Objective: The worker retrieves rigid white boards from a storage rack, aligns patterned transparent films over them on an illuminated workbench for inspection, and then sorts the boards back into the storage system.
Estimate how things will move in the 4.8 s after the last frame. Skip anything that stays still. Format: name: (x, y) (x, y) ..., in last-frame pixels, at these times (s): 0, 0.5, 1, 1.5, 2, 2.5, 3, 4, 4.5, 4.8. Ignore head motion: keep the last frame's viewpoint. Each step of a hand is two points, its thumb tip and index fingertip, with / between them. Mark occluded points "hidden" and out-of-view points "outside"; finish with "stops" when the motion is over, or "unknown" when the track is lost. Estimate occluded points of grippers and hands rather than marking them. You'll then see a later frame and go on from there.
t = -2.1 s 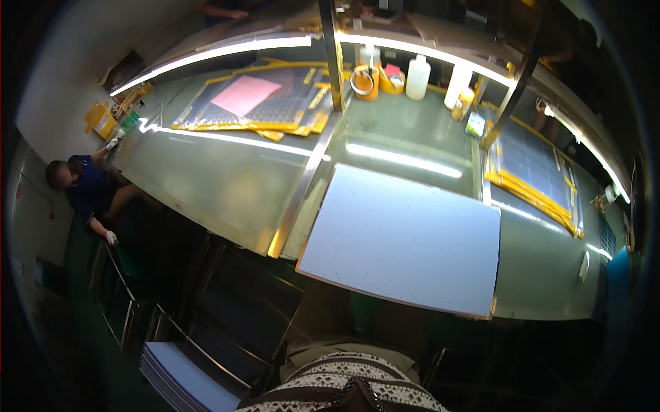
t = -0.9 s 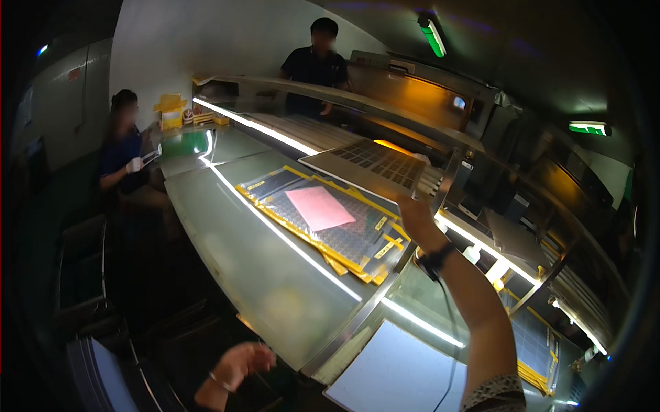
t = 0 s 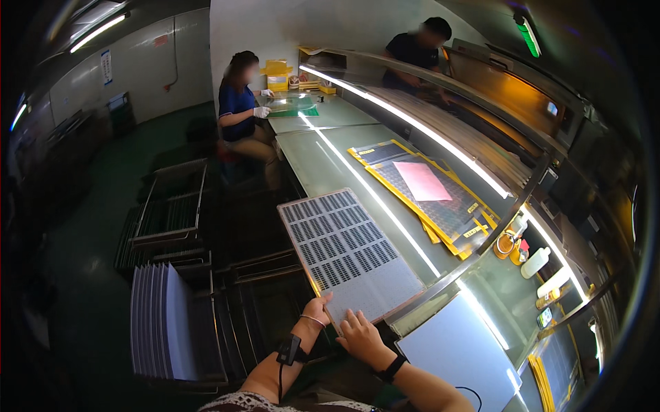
white copper-edged board: (349, 255) (348, 260) (354, 260) (388, 239) (363, 265) (363, 266) (368, 256) (372, 252) stops
transparent film with fine gray pattern: hidden hidden hidden (384, 238) (362, 264) (375, 251) (457, 293) (458, 376) (452, 370) (449, 373)
left hand: (330, 292)/(335, 288) (326, 296)/(332, 293) (314, 285)/(326, 284) (315, 268)/(338, 276) (333, 296)/(342, 293) (336, 288)/(340, 292) (334, 262)/(330, 257) (454, 293)/(450, 295) (441, 293)/(437, 289) (444, 296)/(447, 283)
right hand: (339, 342)/(346, 326) (337, 346)/(345, 329) (330, 334)/(334, 320) (455, 257)/(452, 252) (347, 341)/(354, 328) (401, 286)/(397, 289) (537, 355)/(540, 349) outside stops

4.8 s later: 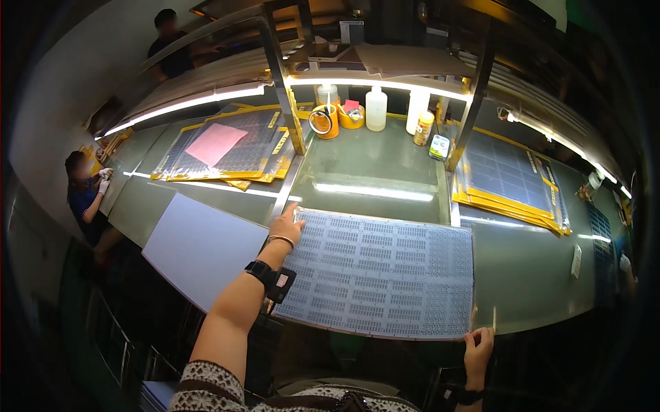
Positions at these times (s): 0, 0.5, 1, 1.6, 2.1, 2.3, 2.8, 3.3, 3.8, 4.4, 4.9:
white copper-edged board: (379, 278) (379, 278) (379, 278) (379, 278) (377, 272) (386, 249) (407, 258) (389, 270) stops
white copper-edged board: (201, 247) (201, 247) (201, 247) (201, 247) (201, 247) (201, 247) (217, 240) (214, 223) (177, 259) (198, 267) (212, 255)
transparent film with black block pattern: hidden hidden hidden hidden hidden hidden hidden hidden (171, 261) (189, 271) (137, 221)
left hand: (302, 221)/(295, 207) (307, 220)/(305, 209) (305, 225)/(300, 208) (293, 271)/(276, 249) (276, 297)/(278, 310) (208, 232)/(227, 242) (203, 281)/(210, 283) (201, 297)/(207, 278) (161, 297)/(179, 268) (187, 320)/(198, 294) (207, 292)/(215, 288)
right hand: (468, 338)/(475, 340) (473, 336)/(481, 328) (463, 250)/(468, 230) (458, 354)/(472, 324) (470, 329)/(470, 314) (535, 260)/(530, 261) (495, 216)/(492, 221) (324, 292)/(325, 258) (214, 308)/(189, 301) (236, 335)/(231, 330) (176, 196)/(172, 199)

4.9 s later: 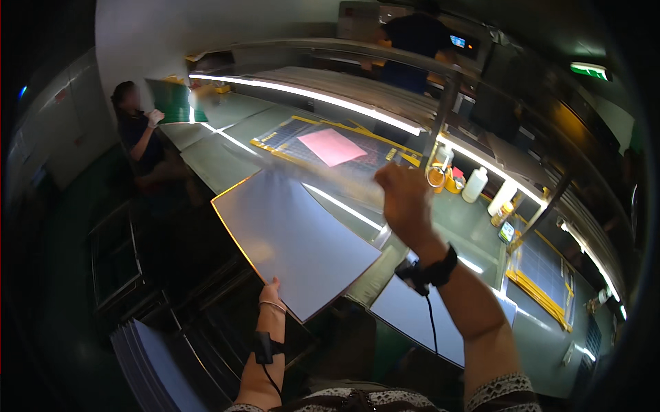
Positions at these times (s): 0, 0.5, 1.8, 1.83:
white copper-edged board: (294, 242) (298, 229) stops
transparent film with black block pattern: (320, 180) (412, 294) (457, 314) (455, 314)
left hand: (274, 272)/(281, 272) (290, 266)/(300, 269) (397, 252)/(397, 254) (397, 251)/(396, 253)
right hand: (385, 184)/(380, 185) (523, 294)/(521, 290) (483, 384)/(485, 388) (482, 384)/(484, 387)

